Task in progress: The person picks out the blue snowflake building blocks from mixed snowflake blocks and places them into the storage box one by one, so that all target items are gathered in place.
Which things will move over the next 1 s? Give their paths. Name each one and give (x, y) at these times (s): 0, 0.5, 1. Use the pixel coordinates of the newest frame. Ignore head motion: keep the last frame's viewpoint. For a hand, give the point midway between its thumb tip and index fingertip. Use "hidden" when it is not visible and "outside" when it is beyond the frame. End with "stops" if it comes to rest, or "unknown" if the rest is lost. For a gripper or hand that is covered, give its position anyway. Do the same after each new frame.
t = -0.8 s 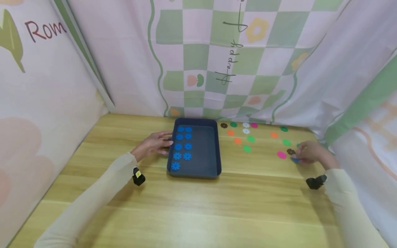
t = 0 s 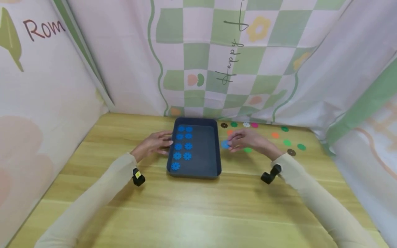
blue snowflake block: (226, 145) (194, 160) (189, 165)
right hand: (237, 143) (205, 156) (201, 162)

